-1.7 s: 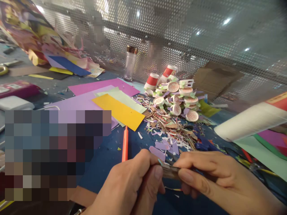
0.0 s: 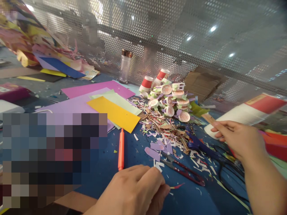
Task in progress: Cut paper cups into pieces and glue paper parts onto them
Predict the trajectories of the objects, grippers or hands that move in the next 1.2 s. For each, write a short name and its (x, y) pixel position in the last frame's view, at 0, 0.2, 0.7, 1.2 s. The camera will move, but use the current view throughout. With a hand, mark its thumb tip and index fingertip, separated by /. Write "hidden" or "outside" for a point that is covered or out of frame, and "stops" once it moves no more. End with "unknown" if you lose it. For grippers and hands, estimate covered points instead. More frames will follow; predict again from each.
small brown cardboard strip: (209, 119) (224, 113) (193, 119) (165, 126)
left hand: (158, 181)/(161, 196) (156, 185)/(157, 201) (158, 188)/(156, 202) (159, 190)/(159, 204)
right hand: (212, 123)/(212, 128) (225, 120)/(224, 121) (199, 123)/(199, 124) (172, 133)/(172, 132)

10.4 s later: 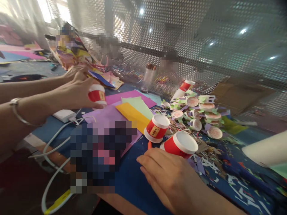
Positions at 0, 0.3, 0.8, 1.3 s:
red and white paper cup: (97, 96) (129, 96) (132, 105) (131, 105)
left hand: (108, 104)/(102, 81) (130, 107)/(132, 86) (121, 118)/(132, 117) (122, 133)/(135, 130)

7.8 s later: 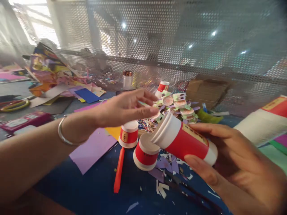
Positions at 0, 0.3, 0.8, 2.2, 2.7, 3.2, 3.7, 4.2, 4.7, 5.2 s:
red and white paper cup: (185, 141) (181, 145) (193, 131) (147, 97) (147, 98) (147, 98) (147, 98) (147, 98) (147, 98) hidden
red and white paper cup: (129, 134) (129, 134) (129, 134) (129, 134) (129, 134) (129, 135) (130, 135) (131, 135) (148, 83) (151, 96)
red and white paper cup: (146, 152) (146, 152) (146, 152) (146, 152) (146, 152) (149, 145) (169, 138) (175, 138) (168, 144) (168, 138)
left hand: (155, 109)/(158, 103) (166, 124)/(168, 133) (144, 157)/(153, 126) (147, 96)/(145, 94) (148, 109)/(147, 108) (155, 154)/(164, 136) (167, 122)/(170, 129) (131, 136)/(139, 125) (149, 83)/(149, 76) (159, 88)/(158, 92)
right hand: (185, 153)/(191, 129) (183, 160)/(189, 132) (193, 139)/(201, 119) (189, 139)/(185, 136) (178, 148)/(173, 145) (178, 151)/(173, 147) (189, 146)/(185, 147) (196, 139)/(192, 142) (191, 141)/(186, 142) (192, 139)/(187, 141)

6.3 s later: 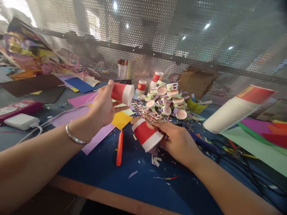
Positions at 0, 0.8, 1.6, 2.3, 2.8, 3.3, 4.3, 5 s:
red and white paper cup: (122, 93) (137, 106) (145, 107) (124, 92) (129, 96) (130, 96) (139, 105) (143, 109)
red and white paper cup: (147, 134) (148, 125) (133, 136) stops
dark red thread snips: (180, 161) (180, 161) (180, 161) (180, 161) (180, 161) (171, 157) (174, 128) (163, 115)
left hand: (116, 77)/(114, 84) (135, 87)/(135, 97) (130, 86)/(132, 83) (117, 74)/(122, 83) (122, 77)/(127, 85) (131, 85)/(134, 90) (148, 104)/(146, 102) (154, 116)/(146, 102)
right hand: (157, 132)/(150, 124) (158, 121)/(153, 119) (165, 145)/(170, 148) (184, 155)/(185, 158) (169, 157)/(173, 156) (176, 161)/(178, 161) (170, 118)/(169, 109) (166, 117)/(160, 124)

